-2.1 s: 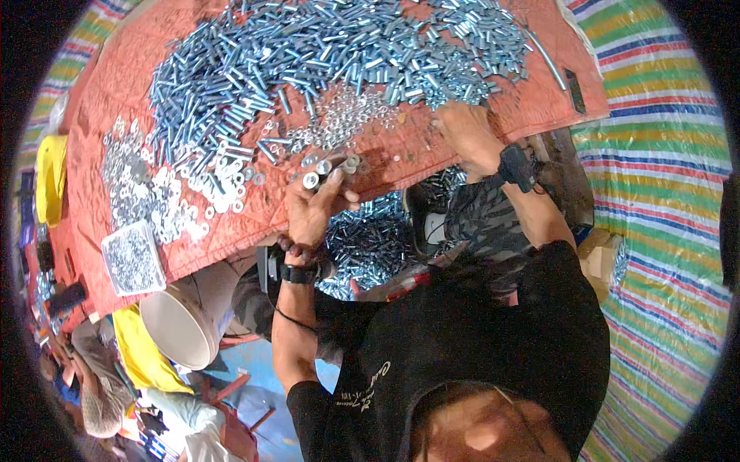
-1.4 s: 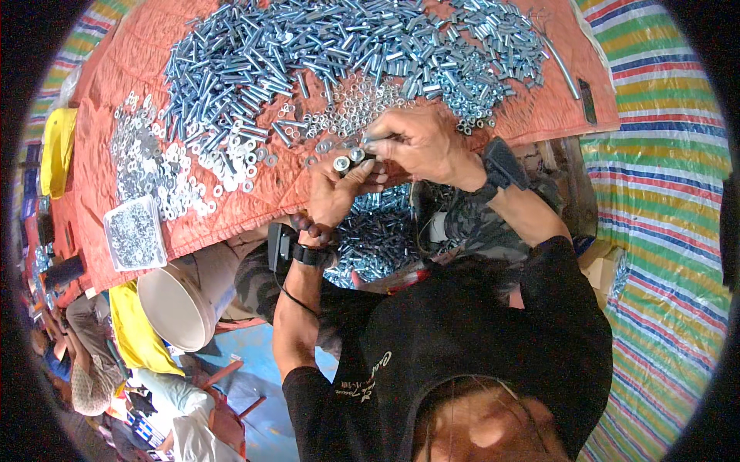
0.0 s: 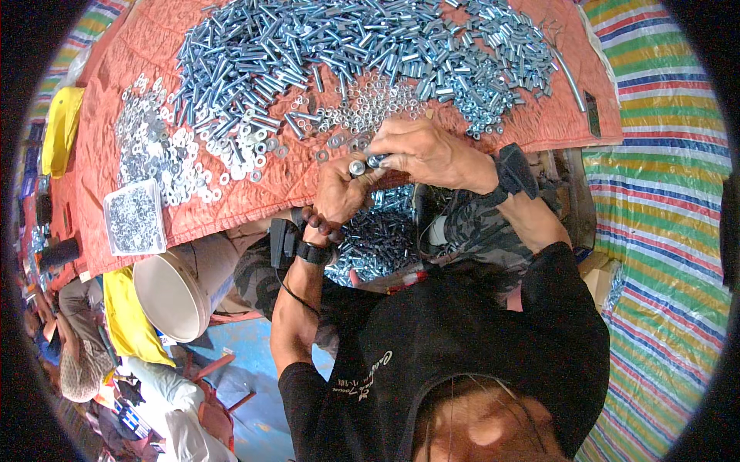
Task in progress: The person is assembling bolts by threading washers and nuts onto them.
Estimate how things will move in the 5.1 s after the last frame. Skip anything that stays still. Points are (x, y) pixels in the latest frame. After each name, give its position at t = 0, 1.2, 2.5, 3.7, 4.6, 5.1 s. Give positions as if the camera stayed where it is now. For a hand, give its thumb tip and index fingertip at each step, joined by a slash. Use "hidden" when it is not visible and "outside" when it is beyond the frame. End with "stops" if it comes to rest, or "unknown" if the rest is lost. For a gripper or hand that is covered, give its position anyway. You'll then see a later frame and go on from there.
steel bolt with washer: (357, 167) (344, 160) (356, 156) hidden (369, 164) (380, 155)
steel bolt with washer: (373, 162) (364, 150) (381, 148) hidden hidden hidden
left hand: (379, 168)/(377, 168) (374, 157)/(378, 153) (382, 158)/(388, 150) (376, 181)/(383, 171) (367, 168)/(372, 124) (374, 165)/(373, 139)
right hand: (388, 166)/(373, 150) (384, 183)/(381, 158) (460, 143)/(460, 132) (391, 177)/(374, 166) (382, 171)/(381, 159) (384, 163)/(387, 151)

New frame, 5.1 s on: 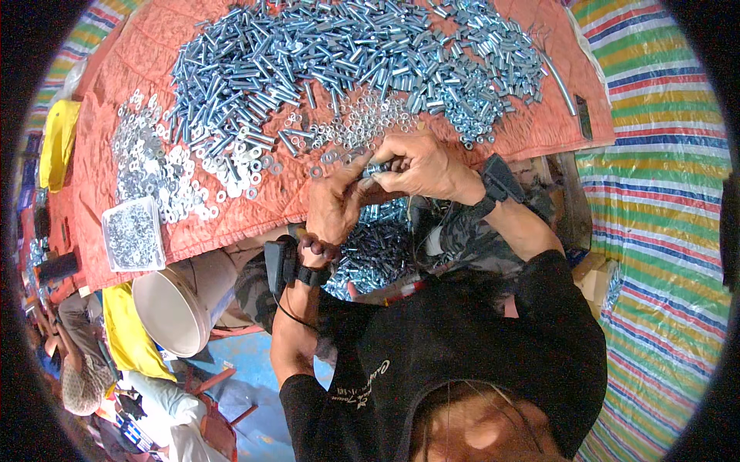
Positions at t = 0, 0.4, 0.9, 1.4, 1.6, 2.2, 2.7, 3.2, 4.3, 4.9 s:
steel bolt with washer: (375, 170) (383, 173) (378, 172) (372, 161) (370, 160) (364, 154) (376, 166) (405, 209) hidden (425, 205)
left hand: (368, 179)/(367, 153) (379, 181)/(387, 179) (382, 182)/(384, 173) (368, 171)/(375, 162) (365, 168)/(372, 160) (363, 166)/(369, 159) (373, 175)/(378, 165) (398, 214)/(403, 199) (394, 232)/(398, 220) (414, 212)/(420, 196)
right hand: (379, 178)/(381, 166) (396, 178)/(382, 162) (388, 172)/(405, 160) (405, 152)/(386, 142) (395, 167)/(384, 154) (385, 171)/(374, 150) (396, 157)/(399, 157) (344, 102)/(351, 64) (219, 104)/(228, 60) (337, 3)/(334, 11)

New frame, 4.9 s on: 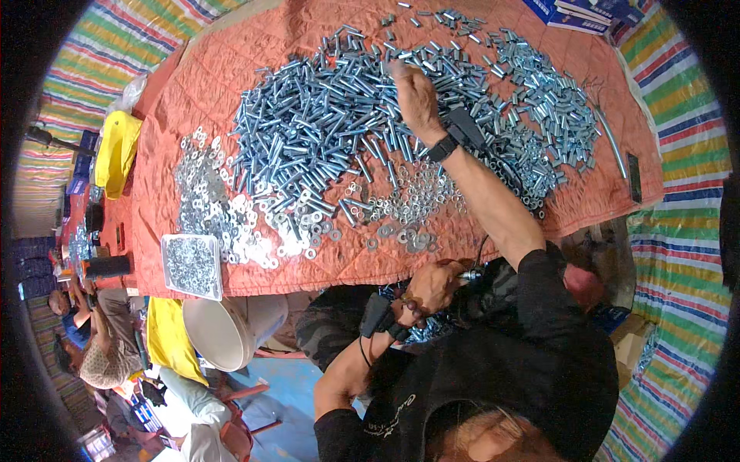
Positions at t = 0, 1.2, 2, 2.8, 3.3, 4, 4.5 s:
left hand: (458, 280)/(466, 266) (428, 298)/(428, 290) (429, 305)/(429, 296) (428, 312)/(431, 296) (431, 309)/(432, 298) stops
right hand: (390, 70)/(388, 76) (257, 131)/(271, 104) (365, 69)/(366, 65) (365, 78)/(365, 74) (354, 99)/(350, 73) (372, 135)/(360, 107) (408, 89)/(410, 80)

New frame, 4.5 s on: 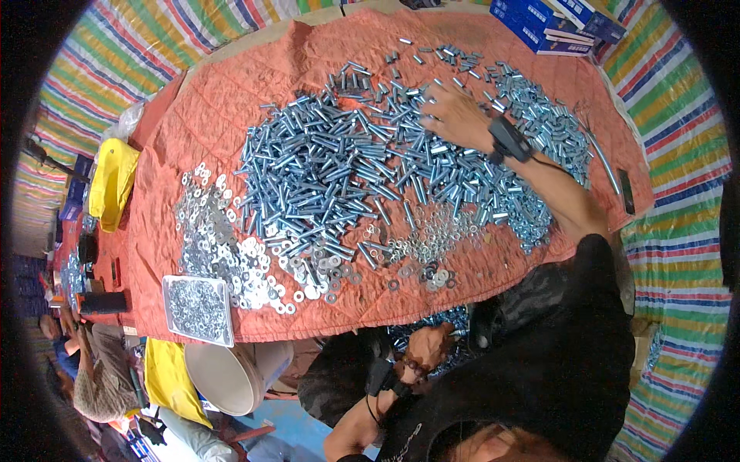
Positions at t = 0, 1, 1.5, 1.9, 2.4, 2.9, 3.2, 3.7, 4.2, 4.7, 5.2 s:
blue steel bolt: hidden hidden hidden hidden hidden hidden hidden hidden (434, 264) (428, 285) (405, 264)
left hand: (452, 336)/(447, 332) (450, 340)/(444, 334) (448, 346)/(442, 340) (445, 346)/(439, 339) (446, 340)/(440, 334) (448, 337)/(442, 330) (450, 342)/(443, 334) (455, 347)/(449, 338) (463, 341)/(457, 331) (430, 301)/(425, 289) (404, 280)/(403, 275)
right hand: (421, 127)/(422, 118) (419, 110)/(413, 103) (375, 94)/(373, 83) (458, 111)/(457, 107) (374, 80)/(373, 61) (431, 102)/(439, 98) (422, 101)/(424, 92) (410, 120)/(405, 111) (438, 255)/(437, 253) (437, 283)/(425, 268) (313, 178)/(303, 170)

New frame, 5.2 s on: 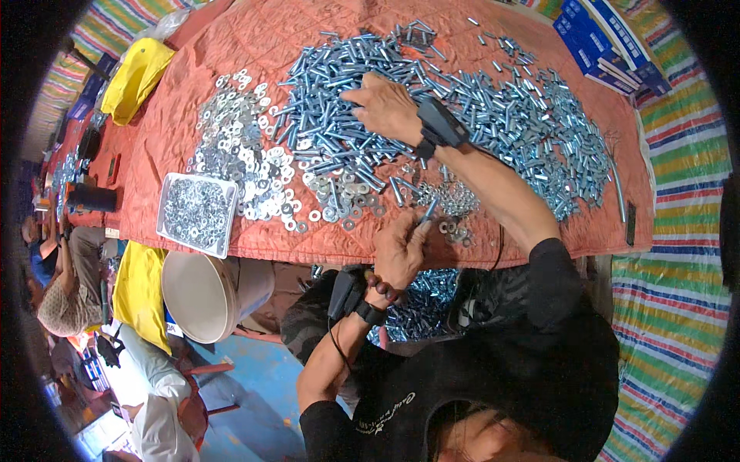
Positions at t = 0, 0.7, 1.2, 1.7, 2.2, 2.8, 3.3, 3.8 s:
blue steel bolt: (430, 210) (391, 185) (405, 190) (429, 199) (470, 253) (481, 282) (479, 280) (474, 270)
short metal sleeve: hidden (403, 132) (411, 176) (432, 194) hidden hidden hidden hidden
left hand: (427, 225)/(425, 221) (393, 201)/(397, 198) (407, 197)/(407, 193) (428, 215)/(427, 190) (467, 259)/(468, 256) (477, 287)/(472, 283) (472, 288)/(470, 283) (471, 281)/(468, 275)
right hand: (359, 109)/(351, 99) (413, 127)/(402, 127) (425, 174)/(417, 166) (437, 200)/(436, 196) (473, 197)/(471, 196) (433, 225)/(431, 213) (440, 220)/(440, 210) (504, 207)/(506, 205)

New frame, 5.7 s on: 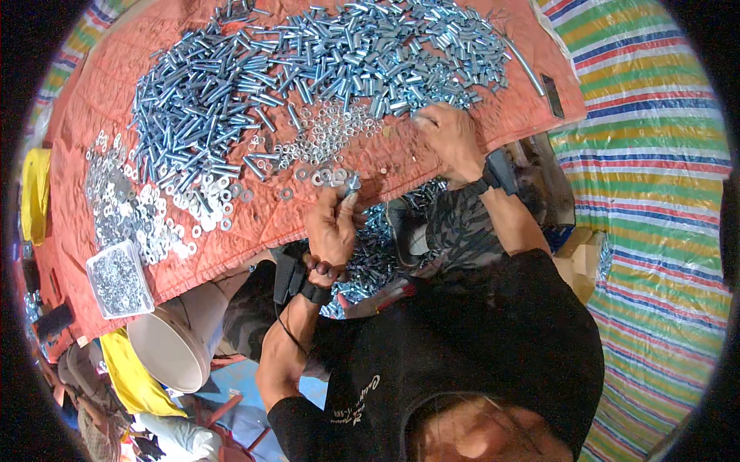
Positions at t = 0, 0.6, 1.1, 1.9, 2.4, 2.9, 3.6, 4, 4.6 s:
blue steel bolt: (351, 185) (356, 179) (354, 183) (337, 172) (375, 197) hidden hidden hidden hidden
left hand: (353, 195)/(352, 192) (357, 189)/(355, 188) (354, 193)/(353, 192) (336, 184)/(330, 182) (368, 207)/(366, 198) (313, 252)/(315, 250) (322, 255)/(322, 256) (367, 180)/(359, 174) (272, 180)/(269, 162)
right hand: (414, 124)/(415, 121) (396, 138)/(395, 136) (367, 183)/(363, 172) (375, 187)/(356, 191) (373, 137)/(378, 161) (184, 141)/(179, 139) (176, 127)/(169, 117) (203, 138)/(209, 126) (277, 164)/(278, 166)

